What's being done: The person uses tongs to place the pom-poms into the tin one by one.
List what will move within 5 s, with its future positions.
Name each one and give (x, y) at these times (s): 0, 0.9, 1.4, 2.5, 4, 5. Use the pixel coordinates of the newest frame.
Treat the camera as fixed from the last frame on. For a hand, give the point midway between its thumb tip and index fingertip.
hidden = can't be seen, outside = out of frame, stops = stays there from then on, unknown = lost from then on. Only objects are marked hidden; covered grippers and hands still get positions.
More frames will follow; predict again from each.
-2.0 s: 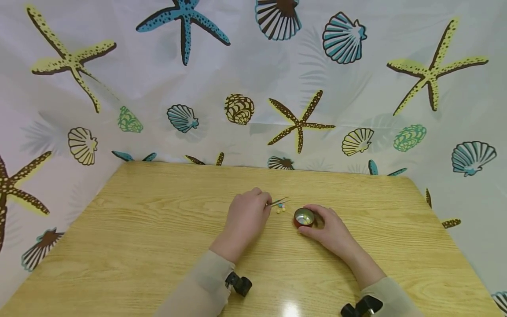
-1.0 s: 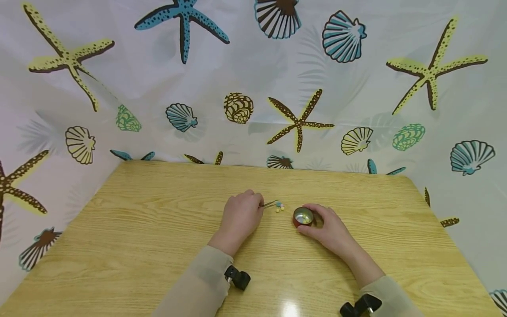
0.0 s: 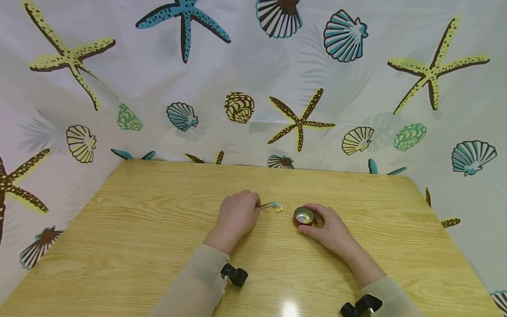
metal tweezers: (265, 206) (263, 202) (274, 199) (282, 206) (289, 206) (302, 214)
small round red tin: (304, 217) (304, 217) (304, 217) (308, 217) (316, 220) (316, 220)
blue pom-pom: (274, 205) (272, 201) (284, 197) (301, 206) (300, 205) (316, 215)
left hand: (245, 203) (244, 200) (254, 198) (261, 204) (268, 203) (279, 209)
right hand: (283, 210) (283, 210) (283, 210) (288, 210) (295, 212) (295, 211)

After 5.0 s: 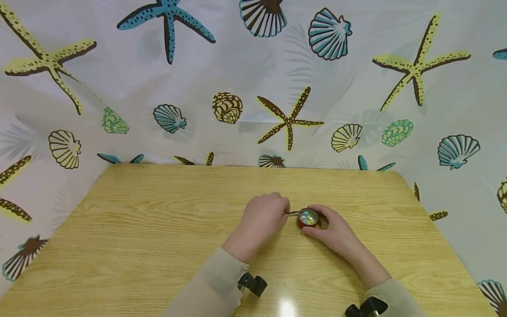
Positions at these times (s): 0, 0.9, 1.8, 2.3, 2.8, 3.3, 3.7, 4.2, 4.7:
metal tweezers: (293, 213) (280, 202) (262, 206) (262, 207) (261, 208) (260, 204) (266, 201) (281, 205) (282, 207)
pale pink pom-pom: (273, 206) (273, 206) (273, 206) (273, 206) (271, 206) (271, 202) (278, 198) (293, 205) (299, 217)
left hand: (270, 208) (259, 201) (243, 203) (242, 204) (240, 205) (240, 202) (246, 200) (258, 203) (259, 204)

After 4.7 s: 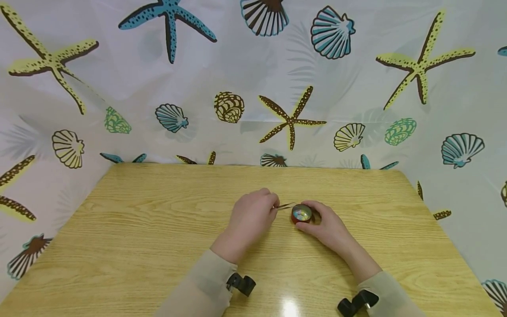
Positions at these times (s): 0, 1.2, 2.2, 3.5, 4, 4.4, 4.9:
metal tweezers: (284, 206) (260, 210) (257, 205) (288, 213) (287, 214) (277, 205) (265, 202)
yellow pom-pom: (271, 209) (271, 209) (269, 203) (300, 212) stops
left hand: (261, 203) (240, 207) (238, 203) (265, 209) (264, 210) (255, 203) (245, 201)

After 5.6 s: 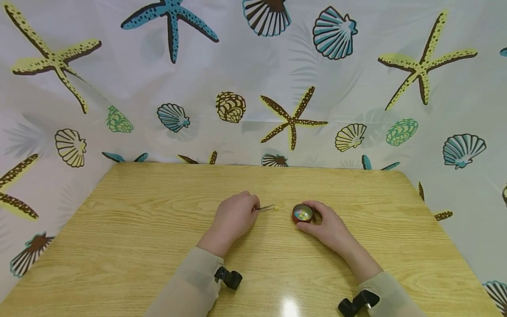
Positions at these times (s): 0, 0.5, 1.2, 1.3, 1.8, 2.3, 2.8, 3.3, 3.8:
metal tweezers: (265, 208) (265, 209) (268, 205) (271, 204) (283, 208) (289, 215) (288, 215) (284, 211) (269, 200)
yellow pom-pom: (276, 208) (276, 208) (279, 202) (282, 201) (296, 205) (301, 214) stops
left hand: (244, 205) (244, 206) (248, 202) (250, 202) (261, 205) (266, 210) (266, 211) (262, 207) (250, 200)

